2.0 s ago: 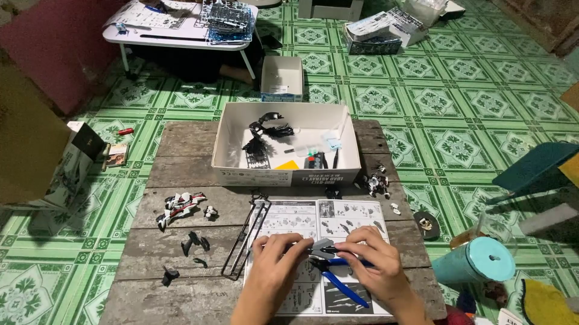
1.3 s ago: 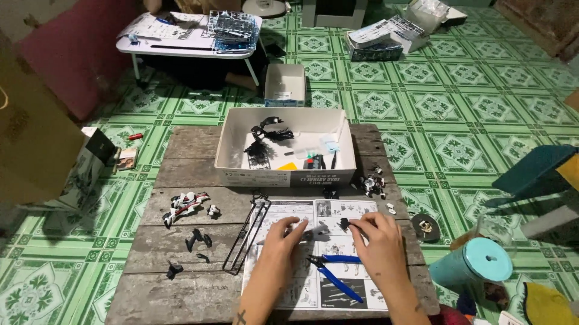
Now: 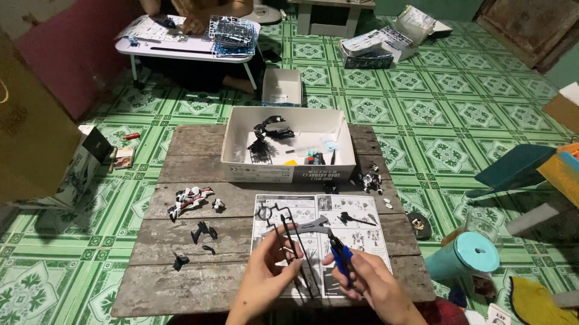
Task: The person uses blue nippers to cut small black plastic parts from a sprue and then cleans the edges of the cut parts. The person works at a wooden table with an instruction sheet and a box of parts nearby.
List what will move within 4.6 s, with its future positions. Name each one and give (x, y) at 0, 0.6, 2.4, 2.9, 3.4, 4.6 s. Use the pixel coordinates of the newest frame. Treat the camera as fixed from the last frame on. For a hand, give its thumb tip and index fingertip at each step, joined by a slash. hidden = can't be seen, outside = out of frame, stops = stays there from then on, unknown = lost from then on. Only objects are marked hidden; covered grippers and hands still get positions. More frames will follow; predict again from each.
blue-handled nippers: (340, 255) (344, 276) hidden hidden outside (330, 295)
black plastic sprue: (291, 246) (299, 250) (279, 254) (289, 249) (315, 250) (263, 248)
left hand: (301, 260)/(295, 226) (312, 257)/(311, 237) (288, 252)/(282, 242) (303, 252)/(302, 247) (325, 264)/(327, 254) (273, 250)/(278, 242)
right hand: (351, 254)/(324, 263) (331, 283)/(335, 287) unknown

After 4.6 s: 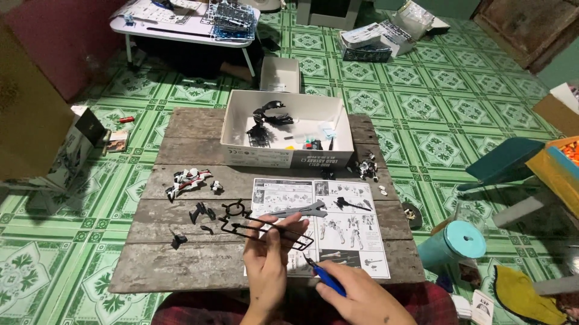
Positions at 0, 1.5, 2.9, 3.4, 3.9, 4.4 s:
blue-handled nippers: (326, 276) (321, 271) (324, 265) (324, 264) (333, 266) (321, 259)
black plastic sprue: (263, 227) (278, 225) (296, 235) (296, 234) (303, 237) (311, 236)
left hand: (274, 230)/(278, 222) (270, 227)/(278, 221) (294, 238)/(293, 221) (294, 235)/(293, 219) (299, 239)/(301, 234) (305, 245)/(307, 245)
right hand: (315, 284)/(315, 266) (310, 276)/(323, 288) (314, 271)/(326, 289) (316, 269)/(328, 288) (330, 276)/(321, 284) (314, 262)/(316, 285)

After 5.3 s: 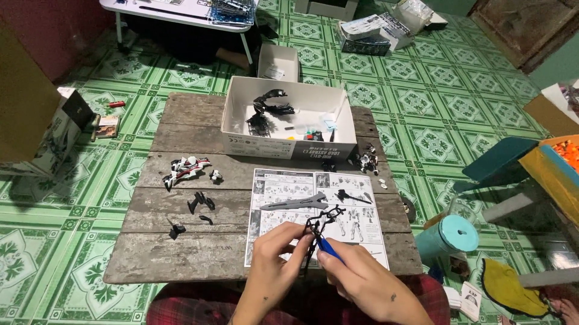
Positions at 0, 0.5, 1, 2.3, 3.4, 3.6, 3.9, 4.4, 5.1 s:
blue-handled nippers: (326, 247) (363, 242) (341, 244) (343, 248) (320, 238) (326, 238) (339, 234) (339, 235) (338, 247)
black plastic sprue: (317, 231) (305, 232) (311, 241) (309, 232) (296, 226) (302, 225) (303, 219) (303, 219) (301, 228)
left hand: (312, 237)/(312, 235) (300, 228)/(304, 224) (310, 234)/(313, 233) (291, 229)/(292, 234) (293, 219)/(290, 221) (293, 220)/(294, 218) (291, 227)/(289, 228) (276, 225)/(278, 214) (282, 229)/(279, 224)
right hand: (318, 252)/(332, 273) (337, 249)/(338, 233) (321, 258)/(320, 244) (333, 242)/(331, 227) (309, 235)/(309, 219) (316, 234)/(313, 218) (326, 231)/(321, 216) (337, 238)/(328, 213) (321, 249)/(314, 234)

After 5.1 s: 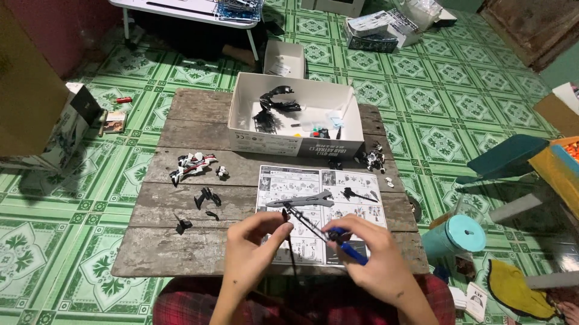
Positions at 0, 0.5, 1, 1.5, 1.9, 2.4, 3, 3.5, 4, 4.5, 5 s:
blue-handled nippers: (346, 246) (333, 240) (336, 260) (334, 285) (344, 289) (360, 285) (348, 290) (348, 287) (313, 229) (375, 287) (379, 292)
black plastic sprue: (309, 226) (315, 239) (304, 256) (316, 283) (313, 286) (317, 276) (327, 269) (325, 266) (285, 209) (275, 124) (264, 108)
thin black rod part: (290, 242) (304, 253) hidden hidden hidden hidden hidden (305, 290) (296, 251) hidden hidden
left hand: (290, 226)/(287, 221) (307, 239)/(307, 227) (305, 248)/(310, 251) (310, 276)/(308, 277) (309, 274)/(309, 275) (314, 266)/(315, 267) (319, 264)/(318, 268) (319, 263)/(313, 269) (279, 212)/(280, 213) (264, 111)/(284, 119) (274, 70)/(273, 76)
right hand: (329, 247)/(322, 232) (314, 234)/(307, 224) (307, 268)/(308, 240) (325, 277)/(321, 272) (326, 305)/(318, 270) (344, 287)/(331, 292) (329, 290)/(318, 290) (333, 285)/(326, 287) (300, 232)/(313, 238) (358, 286)/(353, 276) (364, 291)/(360, 283)

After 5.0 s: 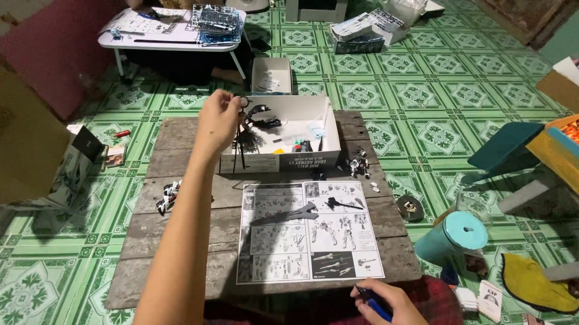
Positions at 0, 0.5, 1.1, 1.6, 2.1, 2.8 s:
blue-handled nippers: (375, 304) (372, 299) (338, 253) (320, 270) (324, 275) (326, 278)
black plastic sprue: (240, 132) (296, 116) (261, 134) stops
left hand: (239, 97)/(241, 102) (294, 115)/(296, 116) (294, 234)/(291, 225) (301, 253)/(299, 243) (302, 255)/(302, 245) (302, 256)/(301, 248)
right hand: (359, 304)/(355, 296) (361, 301)/(354, 296) (331, 255)/(319, 244) (311, 270)/(307, 257) (315, 277)/(310, 265) (320, 284)/(309, 268)

